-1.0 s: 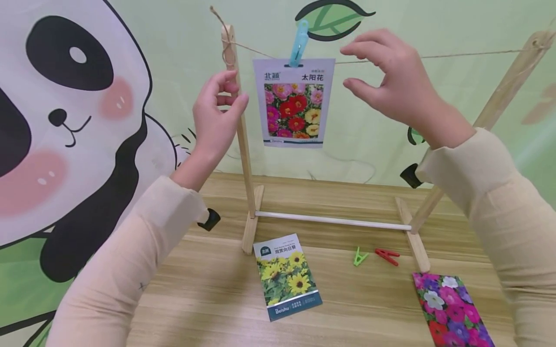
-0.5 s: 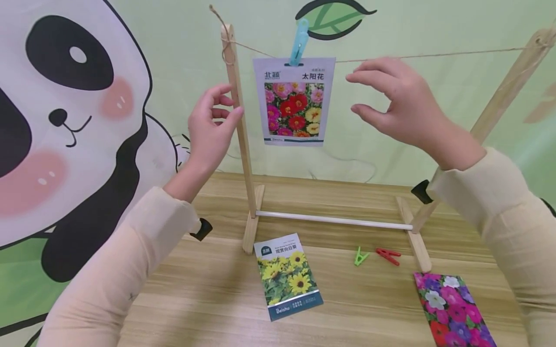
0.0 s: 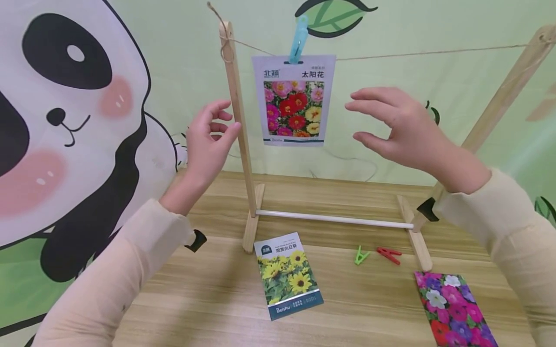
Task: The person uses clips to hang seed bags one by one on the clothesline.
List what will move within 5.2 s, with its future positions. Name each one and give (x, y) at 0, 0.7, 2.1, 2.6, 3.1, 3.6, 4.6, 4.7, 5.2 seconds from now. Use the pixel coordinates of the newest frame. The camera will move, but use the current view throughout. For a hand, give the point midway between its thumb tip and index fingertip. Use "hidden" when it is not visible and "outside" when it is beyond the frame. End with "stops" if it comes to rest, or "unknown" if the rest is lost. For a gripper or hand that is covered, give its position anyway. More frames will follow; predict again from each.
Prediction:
left hand: (236, 119) (241, 141) (243, 173) (245, 186) (245, 190) (244, 193) (246, 204) (246, 205) (249, 211)
right hand: (343, 126) (348, 156) (341, 188) (349, 201) (349, 204) (350, 206) (352, 213) (352, 214) (352, 220)

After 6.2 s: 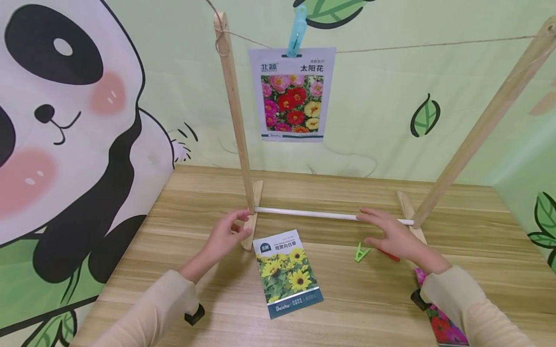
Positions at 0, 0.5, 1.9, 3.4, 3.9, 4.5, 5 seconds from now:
sunflower seed bag: (288, 274) (288, 274) (288, 274) (289, 275) (293, 280) (298, 280) (301, 280)
left hand: (250, 218) (252, 224) (259, 235) (264, 242) (265, 246) (270, 245) (274, 242)
right hand: (350, 226) (351, 229) (349, 241) (348, 246) (349, 245) stops

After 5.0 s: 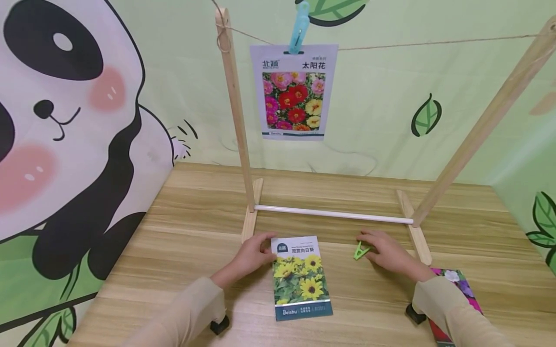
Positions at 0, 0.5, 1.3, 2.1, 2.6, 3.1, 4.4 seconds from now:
green clothespin: (360, 252) (359, 251) (359, 250) (357, 247) (356, 241) (356, 237) (356, 228)
right hand: (351, 242) (351, 242) (351, 242) (350, 238) (348, 234) (348, 229) (346, 223)

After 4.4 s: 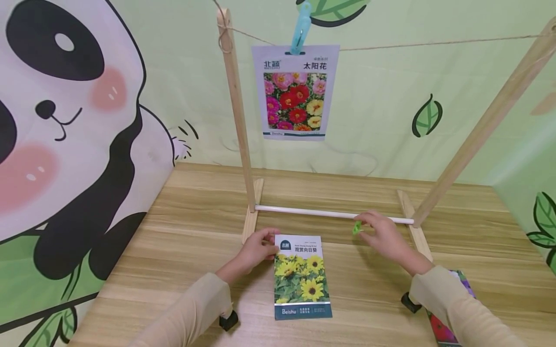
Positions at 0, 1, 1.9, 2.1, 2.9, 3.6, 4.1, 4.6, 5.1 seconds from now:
sunflower seed bag: (301, 277) (300, 276) (297, 272) (296, 271) (294, 266) (292, 258) (291, 250) (291, 244) (292, 234)
green clothespin: (357, 228) (354, 223) (352, 218) (351, 215) (351, 206) (351, 200) (351, 195) (352, 190) (353, 185)
left hand: (277, 236) (278, 235) (277, 229) (277, 228) (275, 223) (273, 216) (270, 211) (271, 206) (270, 199)
right hand: (346, 223) (345, 217) (344, 212) (343, 210) (343, 203) (341, 196) (341, 192) (341, 189) (343, 185)

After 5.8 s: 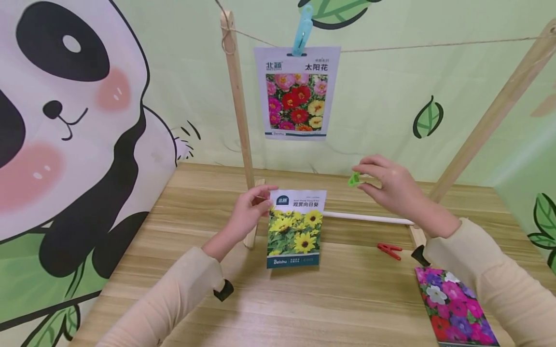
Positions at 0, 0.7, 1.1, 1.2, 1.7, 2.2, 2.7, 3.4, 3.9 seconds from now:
sunflower seed bag: (295, 229) (297, 221) (297, 217) (296, 216) (299, 211) (300, 208) (303, 201) (306, 197) (309, 193)
green clothespin: (354, 180) (356, 169) (358, 165) (358, 164) (359, 157) (359, 151) (361, 144) (362, 137) (364, 132)
left hand: (272, 194) (272, 184) (272, 182) (272, 181) (274, 176) (275, 172) (277, 166) (280, 161) (282, 157)
right hand: (346, 178) (349, 169) (350, 165) (350, 164) (351, 157) (353, 153) (354, 144) (356, 136) (358, 133)

